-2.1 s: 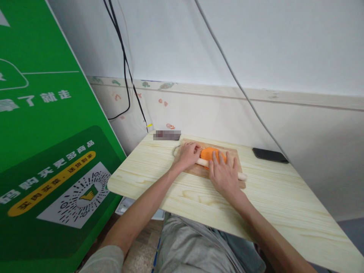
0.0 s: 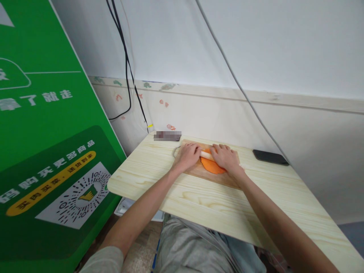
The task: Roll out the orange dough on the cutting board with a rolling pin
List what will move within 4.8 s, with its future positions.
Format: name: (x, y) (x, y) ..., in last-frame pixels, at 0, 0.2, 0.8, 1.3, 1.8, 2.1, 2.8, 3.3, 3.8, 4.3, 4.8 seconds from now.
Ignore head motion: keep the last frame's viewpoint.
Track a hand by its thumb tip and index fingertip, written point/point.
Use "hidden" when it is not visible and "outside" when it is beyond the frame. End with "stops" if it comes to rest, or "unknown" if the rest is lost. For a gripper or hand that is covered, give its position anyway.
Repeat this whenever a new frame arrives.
right hand: (213, 148)/(213, 147) (213, 149)/(212, 148) (214, 148)/(213, 145) (212, 154)/(213, 150) (213, 156)/(213, 150) (213, 149)/(213, 147) stops

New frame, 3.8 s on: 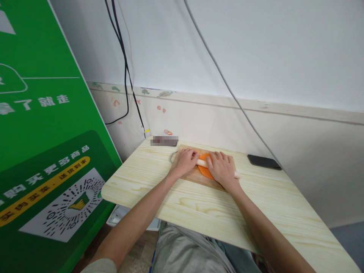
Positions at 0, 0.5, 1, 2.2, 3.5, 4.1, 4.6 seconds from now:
right hand: (210, 157)/(210, 155) (210, 156)/(210, 156) (209, 156)/(209, 154) (209, 158)/(210, 151) (205, 169)/(210, 159) (208, 158)/(207, 156) (204, 167)/(208, 156)

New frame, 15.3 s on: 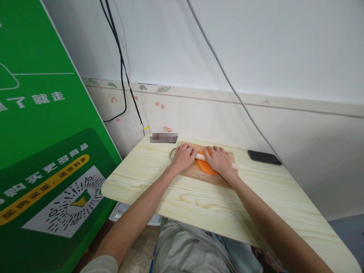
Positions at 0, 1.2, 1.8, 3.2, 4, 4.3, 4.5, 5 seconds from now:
right hand: (206, 151)/(208, 149) (205, 157)/(207, 150) (205, 157)/(206, 156) (203, 154)/(206, 152) (203, 154)/(207, 154) (201, 158)/(206, 159) (202, 153)/(207, 154) (200, 159)/(205, 159)

